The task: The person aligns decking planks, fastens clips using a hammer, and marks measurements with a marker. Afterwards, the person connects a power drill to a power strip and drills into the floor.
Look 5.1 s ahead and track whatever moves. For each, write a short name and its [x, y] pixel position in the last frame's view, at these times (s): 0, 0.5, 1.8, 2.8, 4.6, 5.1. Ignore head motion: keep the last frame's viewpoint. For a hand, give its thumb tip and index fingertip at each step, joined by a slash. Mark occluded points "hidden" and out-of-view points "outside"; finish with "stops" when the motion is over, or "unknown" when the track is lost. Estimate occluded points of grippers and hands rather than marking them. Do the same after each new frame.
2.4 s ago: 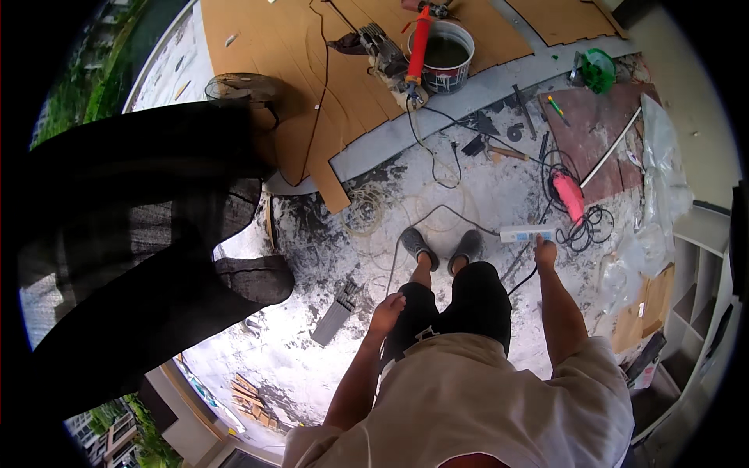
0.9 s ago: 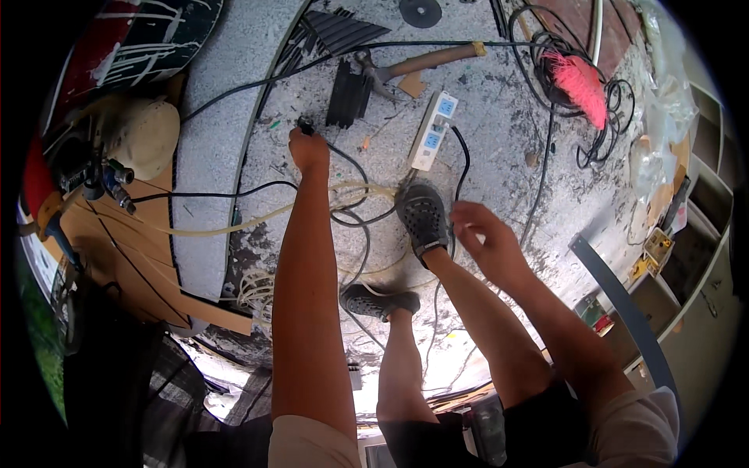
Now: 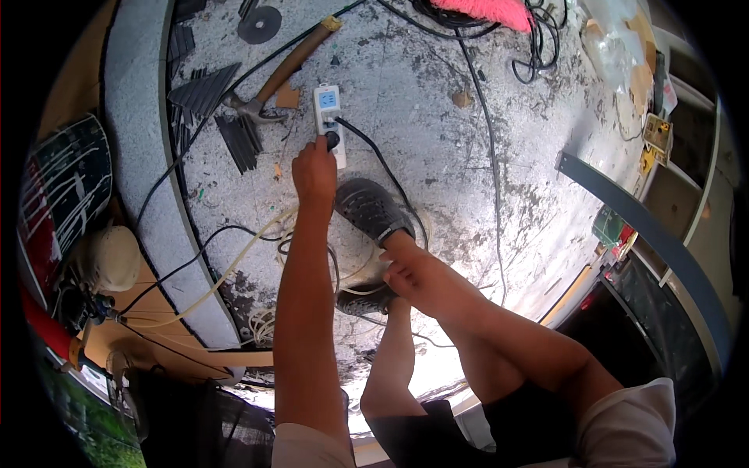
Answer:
left hand: [329, 150]/[323, 145] [305, 150]/[315, 139] [325, 365]/[315, 369] unknown
right hand: [392, 280]/[385, 259] [414, 279]/[405, 277] [475, 354]/[467, 340] unknown

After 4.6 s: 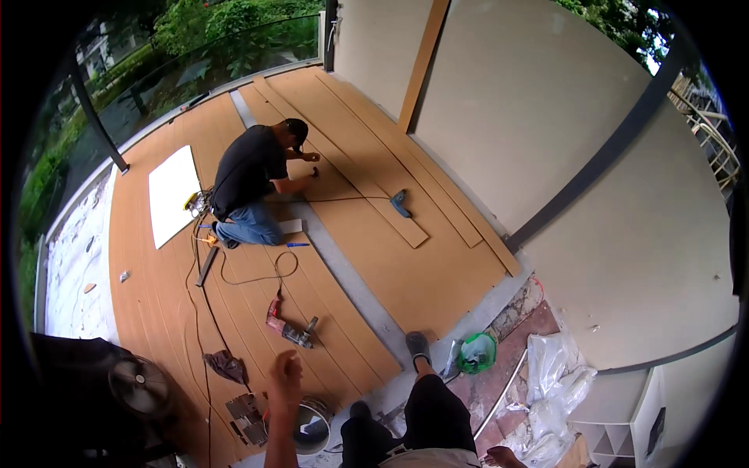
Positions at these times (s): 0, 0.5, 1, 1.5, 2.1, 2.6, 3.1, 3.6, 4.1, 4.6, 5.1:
red and gray power drill: [288, 329] [288, 329] [288, 329] [288, 329] [293, 329] [297, 329] [297, 315] [323, 304] [390, 317] [415, 340] [414, 355]
left hand: [299, 360]/[300, 352] [375, 404]/[373, 406] [398, 382]/[396, 384] [402, 368]/[402, 369] [372, 334]/[376, 335] [370, 332]/[375, 332] [391, 301]/[397, 300] [422, 275]/[421, 274] [448, 272]/[445, 272] [451, 288]/[447, 288] [436, 324]/[429, 317]
right hand: [488, 452]/[488, 449] [509, 270]/[507, 273] [467, 278]/[468, 280] [382, 262]/[387, 264] [291, 300]/[283, 301] [299, 301]/[296, 298] [312, 278]/[313, 277] [341, 254]/[332, 253] [387, 277]/[371, 283] [413, 303]/[397, 307] [414, 309]/[406, 319]

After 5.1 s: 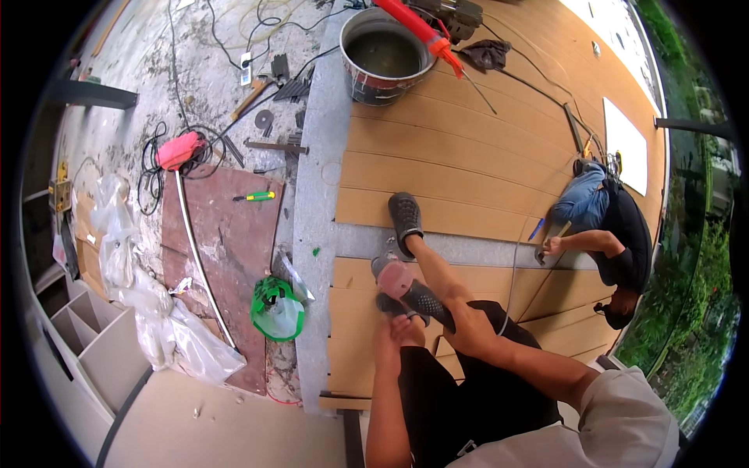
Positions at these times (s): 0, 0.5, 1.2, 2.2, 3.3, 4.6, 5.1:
red and gray power drill: [400, 284] [355, 316] [342, 338] [348, 303] [324, 237] [331, 238] [330, 240]
left hand: [381, 320]/[394, 316] [378, 305]/[390, 303] [372, 324]/[371, 317] [371, 287]/[386, 286] [347, 259]/[370, 256] stops
right hand: [444, 324]/[443, 303] [447, 355]/[422, 332] [423, 368]/[407, 337] [413, 343]/[397, 309] [381, 313]/[385, 275] [386, 308]/[391, 270] [386, 308]/[392, 270]

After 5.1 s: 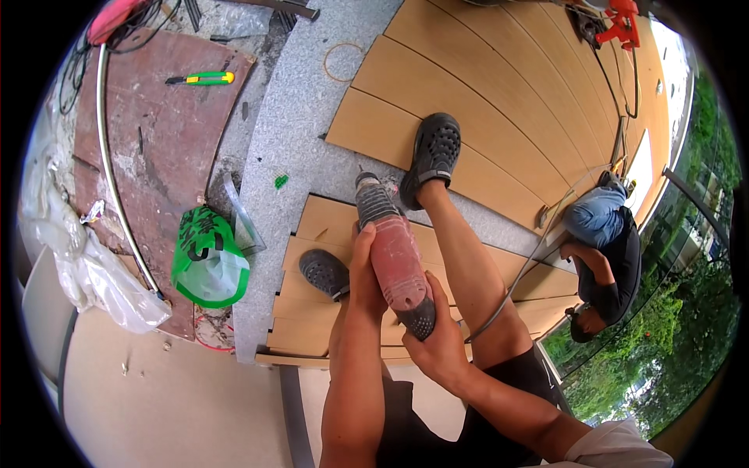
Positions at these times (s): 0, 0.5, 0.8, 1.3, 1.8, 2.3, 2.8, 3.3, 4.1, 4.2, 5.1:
red and gray power drill: [393, 253] [396, 249] [387, 244] [385, 244] [387, 243] [393, 240] [397, 239] [400, 237] [405, 234] [405, 233] [415, 221]
left hand: [365, 225]/[400, 225] [368, 220]/[402, 221] [360, 215]/[395, 217] [360, 213]/[395, 217] [361, 213]/[396, 217] [368, 210]/[401, 212] [368, 210]/[400, 211] [369, 208]/[401, 210] [370, 203]/[404, 206] [372, 203]/[402, 205] [381, 195]/[394, 190]
right hand: [411, 331]/[434, 272] [411, 325]/[435, 267] [388, 320]/[427, 261] [382, 316]/[421, 261] [383, 314]/[425, 257] [393, 310]/[431, 250] [398, 310]/[433, 250] [401, 309]/[436, 249] [404, 300]/[436, 245] [405, 300]/[437, 244] [421, 291]/[447, 235]

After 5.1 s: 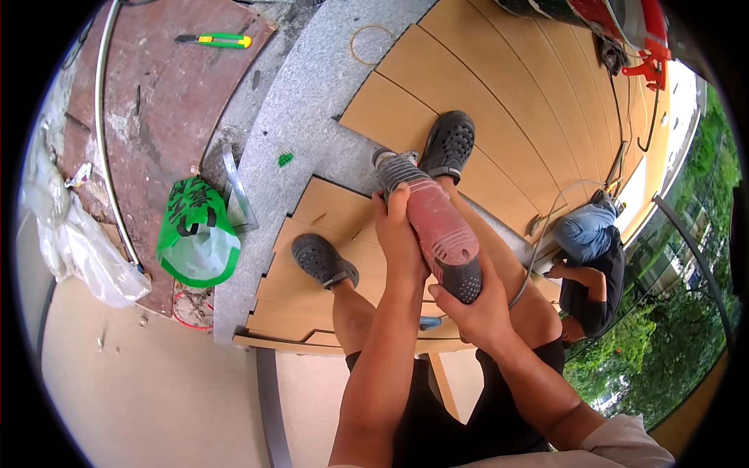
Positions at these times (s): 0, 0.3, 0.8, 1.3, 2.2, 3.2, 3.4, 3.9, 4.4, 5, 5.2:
red and gray power drill: [431, 220] [434, 218] [438, 214] [434, 217] [430, 216] [425, 216] [425, 212] [425, 210] [423, 206] [416, 201] [420, 198]
left hand: [400, 189]/[408, 184] [406, 187]/[403, 180] [409, 185]/[396, 181] [405, 188]/[401, 180] [399, 191]/[390, 185] [394, 190]/[396, 183] [395, 188]/[396, 181] [396, 185]/[388, 183] [393, 182]/[386, 180] [389, 182]/[384, 180] [390, 178]/[387, 175]
right hand: [434, 292]/[462, 237] [439, 290]/[465, 240] [446, 286]/[464, 250] [441, 288]/[463, 247] [434, 288]/[462, 239] [431, 282]/[451, 246] [431, 281]/[451, 244] [430, 277]/[451, 246] [426, 275]/[447, 237] [421, 271]/[443, 232] [425, 263]/[445, 231]

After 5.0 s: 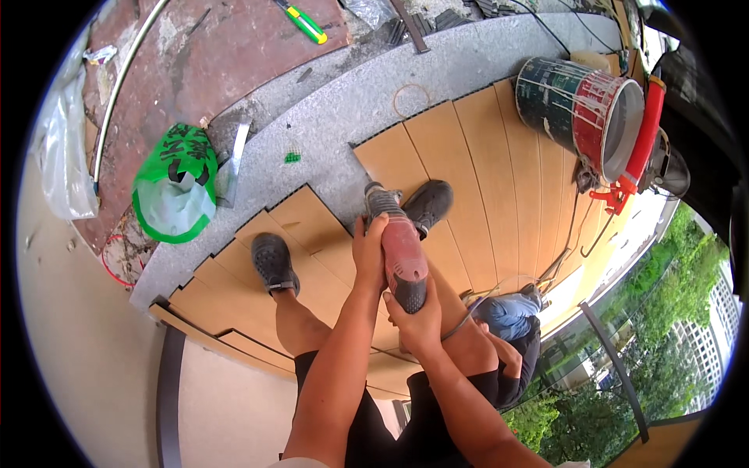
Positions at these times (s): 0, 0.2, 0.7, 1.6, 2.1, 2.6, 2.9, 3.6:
red and gray power drill: [398, 241] [401, 240] [394, 235] [393, 233] [397, 236] [409, 260] [402, 295] [376, 432]
left hand: [384, 217]/[370, 215] [386, 215]/[375, 212] [379, 212]/[370, 211] [376, 208]/[381, 205] [380, 213]/[387, 206] [388, 233]/[389, 219] [374, 273]/[380, 259] [346, 442]/[387, 403]
right hand: [387, 298]/[411, 273] [391, 293]/[412, 273] [381, 291]/[408, 263] [383, 284]/[409, 253] [390, 292]/[411, 256] [400, 324]/[421, 287] [417, 364]/[438, 319] [379, 464]/[403, 434]

